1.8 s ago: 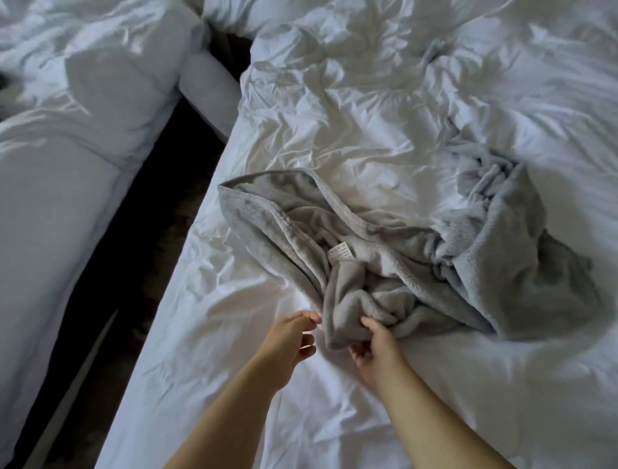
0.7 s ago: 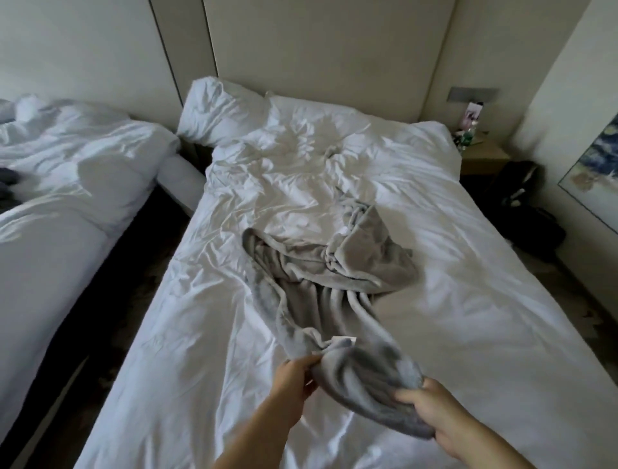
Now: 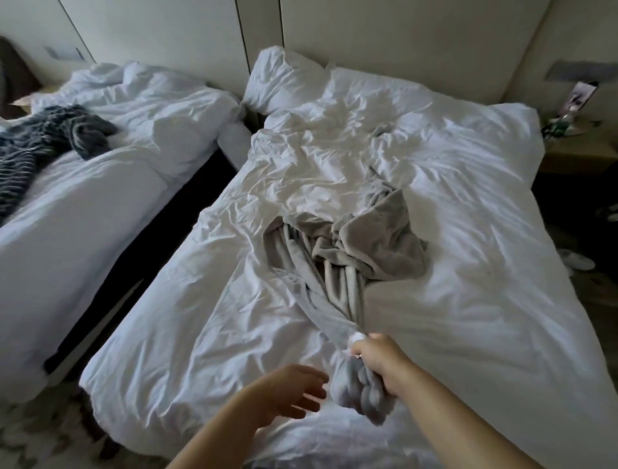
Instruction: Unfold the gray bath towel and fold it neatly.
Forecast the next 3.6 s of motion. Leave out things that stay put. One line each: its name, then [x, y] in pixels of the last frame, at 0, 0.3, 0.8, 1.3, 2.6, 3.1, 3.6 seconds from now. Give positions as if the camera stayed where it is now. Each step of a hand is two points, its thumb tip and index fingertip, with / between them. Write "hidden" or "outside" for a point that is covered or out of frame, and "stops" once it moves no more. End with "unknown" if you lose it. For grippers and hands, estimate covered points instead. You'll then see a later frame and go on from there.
gray bath towel: [338, 276] [334, 279] [330, 253] [309, 295] [321, 246] [349, 237] [351, 296]
left hand: [322, 382]/[331, 383] [303, 307]/[315, 324] [232, 236]/[243, 238] [244, 348]/[240, 355] [258, 283]/[269, 284] [207, 240]/[211, 237] [259, 309]/[257, 314]
right hand: [350, 350]/[347, 351] [302, 367]/[305, 369] [425, 268]/[413, 263] [356, 453]/[362, 450] [327, 266]/[313, 270] [488, 215]/[466, 216] [468, 357]/[473, 372]

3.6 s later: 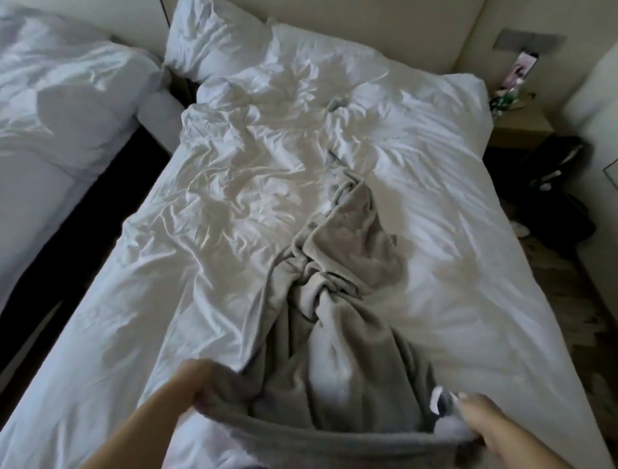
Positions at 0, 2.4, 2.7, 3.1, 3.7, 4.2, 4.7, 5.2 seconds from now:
gray bath towel: [333, 334] [299, 231] [260, 250] [229, 250] [204, 256] [222, 297] [206, 284] [207, 290]
right hand: [464, 384]/[467, 396] [432, 338]/[428, 339] [335, 308]/[333, 314] [308, 296]/[304, 289] [245, 329]/[246, 335] [340, 340]/[340, 343] [251, 266]/[255, 263] [257, 296]/[257, 301]

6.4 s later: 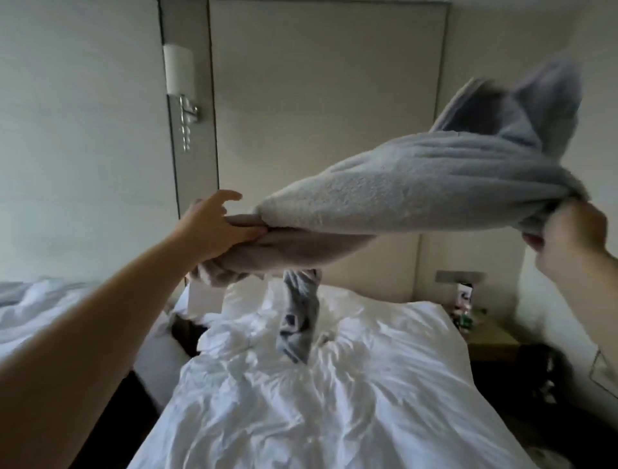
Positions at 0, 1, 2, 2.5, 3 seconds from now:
gray bath towel: [396, 198] outside outside outside outside
left hand: [265, 228]/[244, 198] outside outside outside outside
right hand: [564, 203]/[551, 197] outside outside outside outside

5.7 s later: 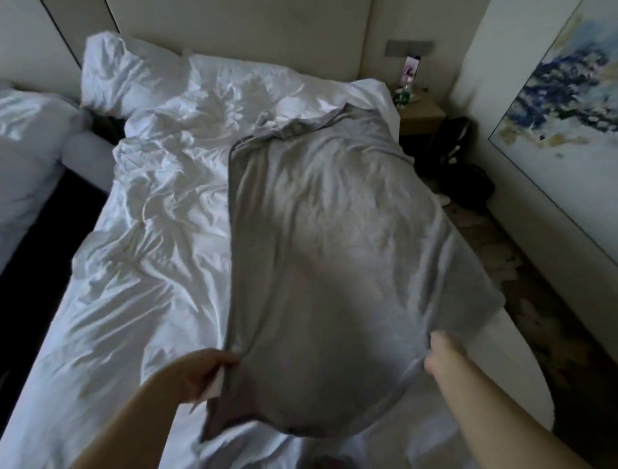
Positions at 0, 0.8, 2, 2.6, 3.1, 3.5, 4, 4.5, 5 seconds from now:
gray bath towel: [343, 266] [306, 242] [293, 208] [326, 193] [321, 177] [310, 177] [305, 193] [305, 222] [299, 225]
left hand: [237, 366]/[245, 375] [269, 351]/[271, 358] [241, 321]/[248, 300] [308, 248]/[304, 229] [301, 221]/[305, 209] [280, 207]/[283, 205] [224, 214]/[212, 200] [200, 293]/[207, 283] [181, 310]/[194, 302]
right hand: [432, 329]/[430, 329] [387, 377]/[380, 382] [327, 212]/[328, 207] [355, 223]/[345, 229] [304, 212]/[291, 201] [300, 231]/[280, 218] [358, 244]/[347, 239] [403, 253]/[397, 250] [420, 287]/[417, 288]

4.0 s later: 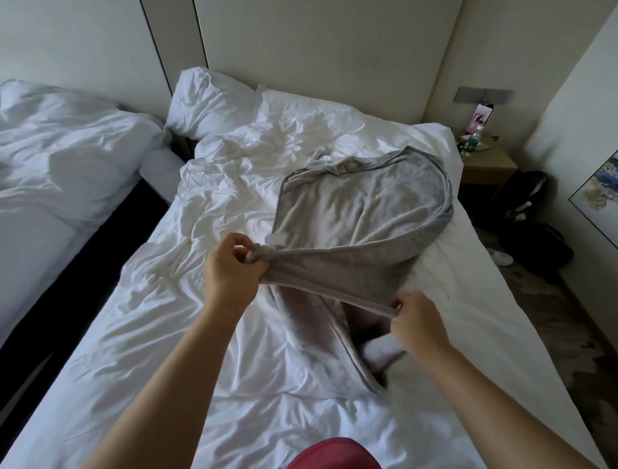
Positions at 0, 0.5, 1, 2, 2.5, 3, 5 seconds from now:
gray bath towel: [352, 251] [347, 278] [340, 278] [334, 286] [368, 116] outside outside
left hand: [263, 263]/[253, 249] [224, 335]/[234, 327] [203, 348]/[218, 341] [210, 370]/[200, 373] unknown
right hand: [405, 316]/[392, 307] [458, 335]/[451, 329] [475, 380]/[471, 379] [462, 410]/[459, 412] unknown

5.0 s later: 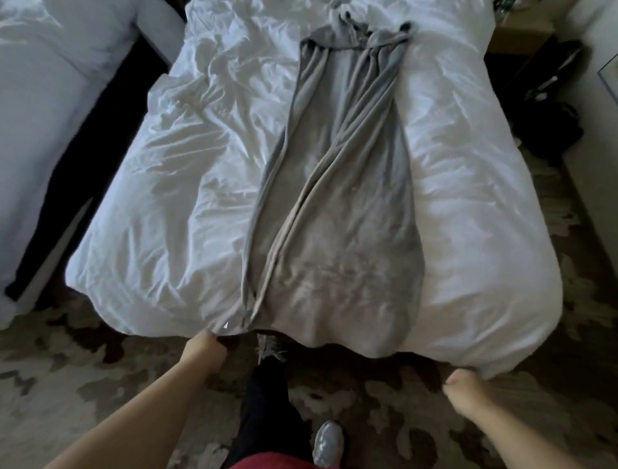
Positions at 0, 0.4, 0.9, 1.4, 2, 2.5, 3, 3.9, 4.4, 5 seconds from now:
gray bath towel: [338, 203] [334, 166] [328, 167] [335, 178] [334, 196] [334, 199] [337, 209] [338, 206] [338, 206] [340, 191]
left hand: [218, 339]/[217, 338] [270, 209]/[268, 206] [252, 195]/[253, 191] [268, 207]/[258, 212] [264, 219]/[247, 235] [234, 215]/[240, 225] [216, 210]/[215, 225] [220, 275]/[221, 278] [267, 200]/[265, 198] [252, 192]/[254, 192]
right hand: [449, 391]/[451, 398] [334, 212]/[329, 215] [280, 178]/[280, 182] [302, 189]/[296, 185] [387, 217]/[381, 226] [407, 228]/[404, 234] [444, 239]/[438, 247] [412, 294]/[407, 295] [325, 159]/[320, 162] [291, 141]/[282, 146]

